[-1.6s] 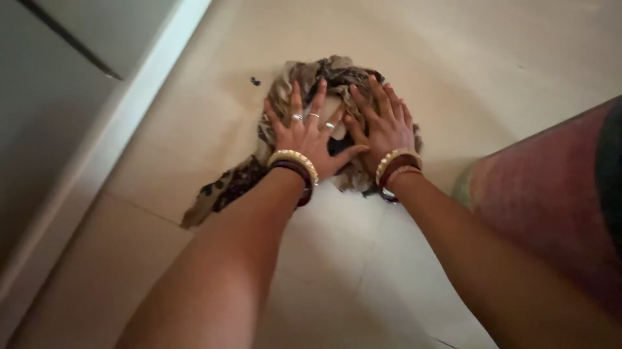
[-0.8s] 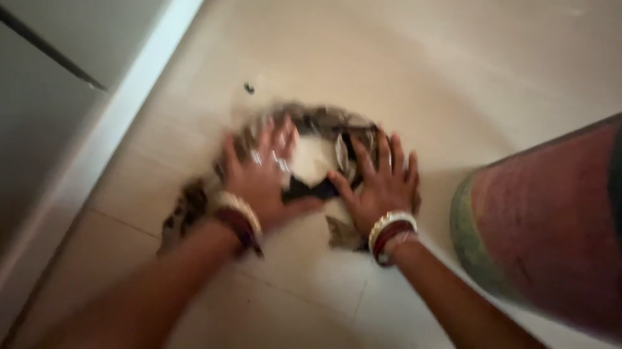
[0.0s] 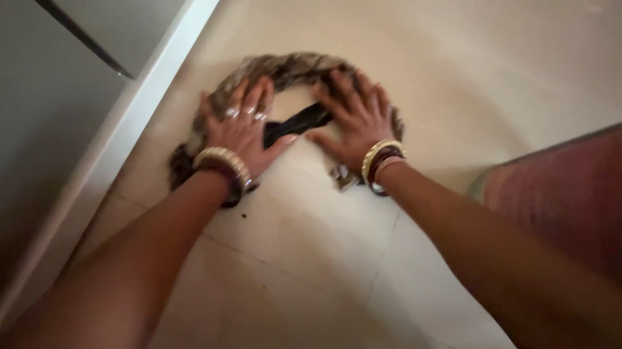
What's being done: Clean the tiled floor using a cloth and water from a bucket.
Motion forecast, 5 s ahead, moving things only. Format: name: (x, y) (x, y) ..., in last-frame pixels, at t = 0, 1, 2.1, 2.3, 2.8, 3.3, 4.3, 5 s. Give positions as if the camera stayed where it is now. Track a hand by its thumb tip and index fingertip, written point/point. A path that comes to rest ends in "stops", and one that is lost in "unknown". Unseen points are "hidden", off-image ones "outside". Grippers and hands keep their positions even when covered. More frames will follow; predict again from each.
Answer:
brown and black patterned cloth: (290, 97) (264, 111) (265, 156) (269, 199) (406, 339) outside outside outside
left hand: (294, 143)/(267, 84) (279, 145)/(262, 107) (281, 185)/(267, 148) (286, 234)/(272, 193) outside outside outside outside
right hand: (308, 138)/(316, 87) (301, 126)/(299, 95) (285, 193)/(283, 162) (289, 239)/(283, 211) outside outside outside outside

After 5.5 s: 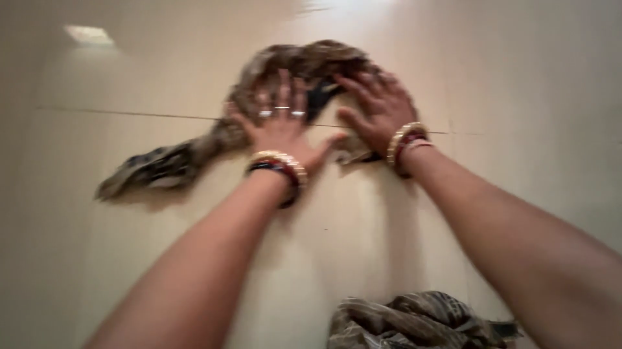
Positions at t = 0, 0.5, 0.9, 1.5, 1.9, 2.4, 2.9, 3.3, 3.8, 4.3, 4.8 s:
brown and black patterned cloth: (296, 78) (425, 148) (320, 121) (496, 109) (470, 148) (321, 76) (455, 113) (484, 218) (288, 199) (364, 111) (603, 274)
left hand: (345, 138)/(297, 77) (451, 232)/(437, 164) (335, 162)/(324, 118) (535, 205)/(523, 138) (472, 228)/(477, 169) (318, 127)/(315, 88) (492, 211)/(481, 146) (478, 320)/(491, 249) (264, 276)/(292, 231) (366, 190)/(377, 142) outside/(609, 313)
right hand: (339, 111)/(342, 74) (464, 193)/(473, 168) (342, 205)/(360, 159) (556, 142)/(568, 126) (500, 215)/(533, 194) (341, 156)/(361, 107) (525, 157)/(540, 131) (526, 284)/(557, 266) unknown

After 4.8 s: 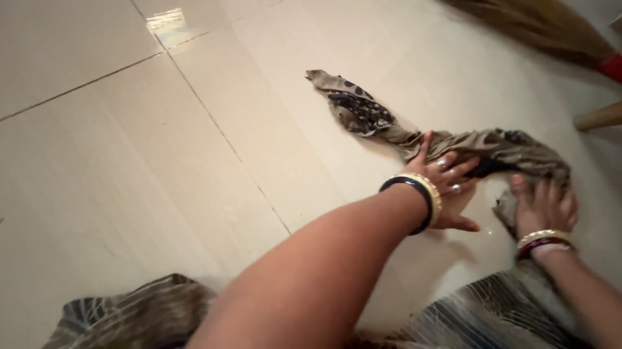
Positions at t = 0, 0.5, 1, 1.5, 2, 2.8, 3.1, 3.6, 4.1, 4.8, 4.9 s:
brown and black patterned cloth: (466, 150) (292, 106) (51, 115) (152, 166) outside (250, 89) (106, 77) outside (38, 304) (110, 190) (117, 192)
left hand: (477, 229)/(473, 178) (269, 162)/(279, 116) (58, 215)/(24, 151) (148, 232)/(169, 193) (166, 40)/outside (230, 150)/(244, 108) (83, 171)/(65, 111) outside outside/(64, 333) (155, 232)/(162, 209) (174, 250)/(179, 230)
right hand: (517, 181)/(543, 172) (327, 167)/(357, 140) (145, 183)/(151, 132) (258, 206)/(233, 180) (227, 32)/outside (333, 139)/(338, 121) (195, 131)/(199, 90) (11, 312)/outside (220, 280)/(155, 261) (220, 179)/(200, 141) (223, 167)/(207, 136)

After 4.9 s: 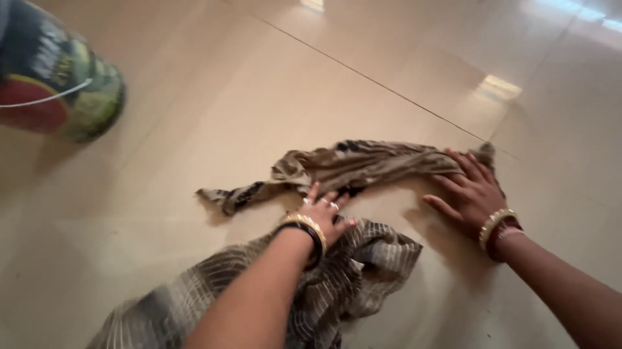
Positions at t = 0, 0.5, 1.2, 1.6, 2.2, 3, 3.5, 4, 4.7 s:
brown and black patterned cloth: (350, 167) (347, 170) (328, 175) (154, 199) (134, 324) (332, 173) (108, 191) (98, 307) (406, 172)
left hand: (347, 228)/(356, 219) (350, 223)/(345, 196) (350, 289)/(361, 203) (173, 301)/(135, 231) outside/(136, 337) (366, 248)/(345, 199) (113, 214)/(114, 196) outside/(82, 348) (413, 241)/(409, 216)
right hand: (429, 200)/(432, 171) (429, 192)/(427, 168) (405, 189)/(414, 150) (220, 247)/(218, 206) unknown

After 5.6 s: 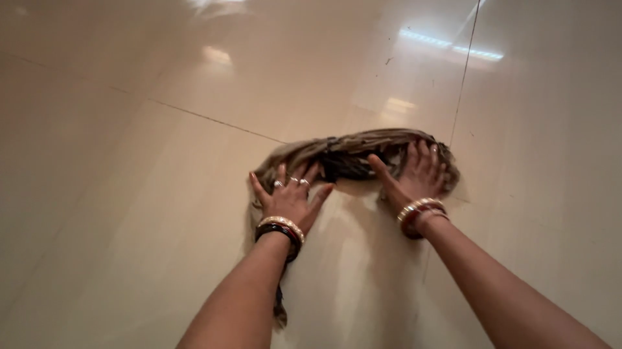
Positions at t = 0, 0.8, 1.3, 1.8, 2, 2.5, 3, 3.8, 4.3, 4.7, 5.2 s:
brown and black patterned cloth: (345, 157) (350, 95) (398, 176) (338, 158) (231, 113) (185, 92) (409, 178) (80, 154) (195, 119) (326, 166) (112, 209)
left hand: (332, 190)/(315, 164) (342, 130)/(330, 102) (395, 243)/(395, 202) (330, 199)/(331, 169) (214, 147)/(212, 124) (187, 140)/(162, 103) (409, 246)/(411, 201) (55, 162)/(18, 142) (209, 153)/(166, 122) (346, 229)/(329, 180) (105, 247)/(94, 223)
right hand: (372, 167)/(418, 142) (378, 94)/(412, 69) (444, 183)/(467, 154) (391, 154)/(412, 149) (283, 130)/(314, 98) (250, 98)/(263, 55) (483, 202)/(465, 182) (111, 197)/(107, 131) (270, 126)/(278, 78) (396, 182)/(411, 152) (164, 194)/(184, 138)

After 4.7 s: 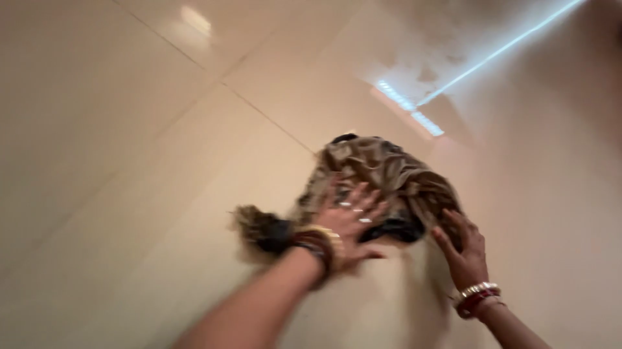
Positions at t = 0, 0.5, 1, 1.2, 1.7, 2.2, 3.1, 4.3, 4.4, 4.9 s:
brown and black patterned cloth: (374, 184) (158, 128) (132, 111) (184, 133) (217, 180) (191, 208) (213, 259) (206, 239) (211, 236) (216, 225)
left hand: (380, 255)/(381, 201) (130, 164)/(125, 133) (110, 138)/(82, 101) (165, 161)/(143, 121) (198, 218)/(178, 174) (178, 264)/(148, 213) (206, 325)/(165, 274) (197, 299)/(148, 258) (193, 297)/(145, 254) (188, 280)/(140, 239)
right hand: (431, 229)/(453, 208) (220, 139)/(265, 93) (184, 139)/(195, 83) (233, 138)/(250, 92) (289, 167)/(305, 114) (265, 183)/(283, 114) (289, 191)/(294, 119) (277, 127)/(298, 96) (305, 168)/(334, 131) (348, 141)/(387, 138)

